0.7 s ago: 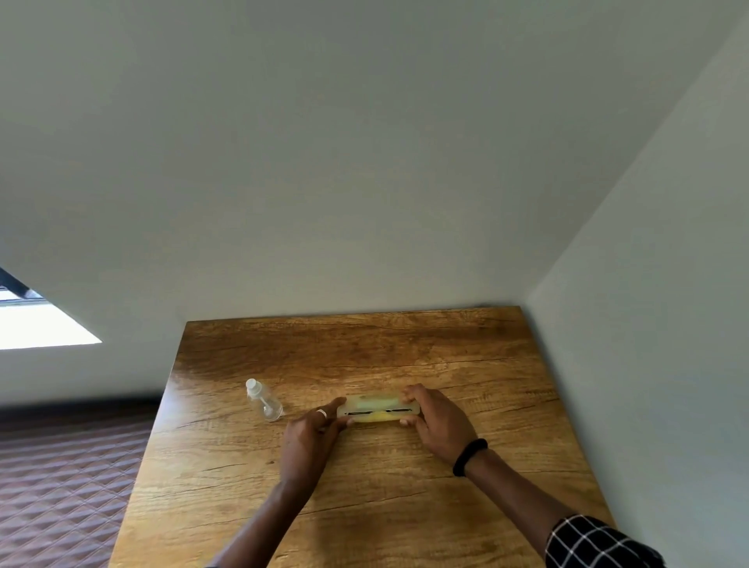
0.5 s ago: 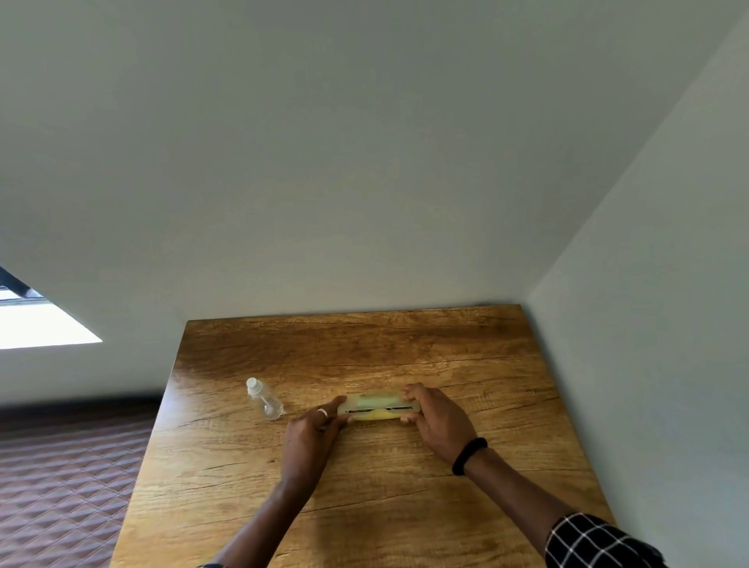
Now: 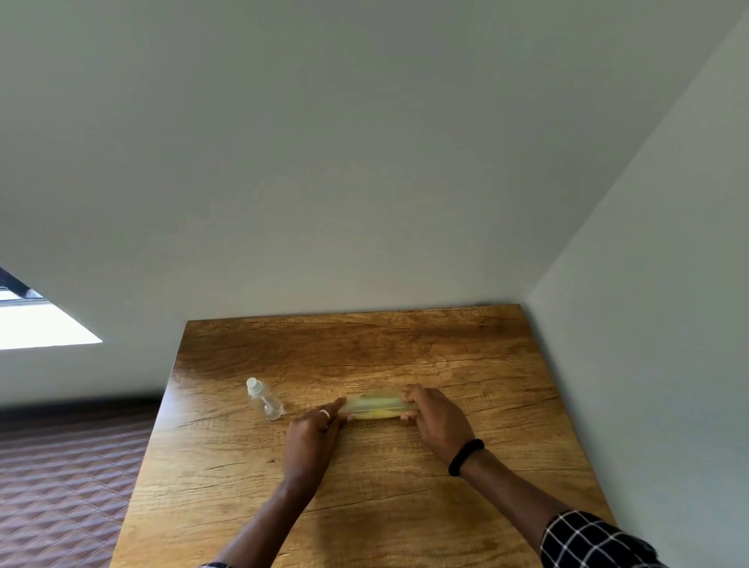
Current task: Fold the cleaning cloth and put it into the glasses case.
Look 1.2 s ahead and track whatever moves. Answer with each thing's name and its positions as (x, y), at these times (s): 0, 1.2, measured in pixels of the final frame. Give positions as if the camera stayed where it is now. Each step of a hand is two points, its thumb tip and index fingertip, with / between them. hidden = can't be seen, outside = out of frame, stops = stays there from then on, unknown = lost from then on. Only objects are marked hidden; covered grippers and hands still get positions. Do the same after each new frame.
left hand: (351, 417)/(344, 397) (311, 433)/(282, 429)
right hand: (407, 409)/(406, 398) (407, 434)/(401, 402)

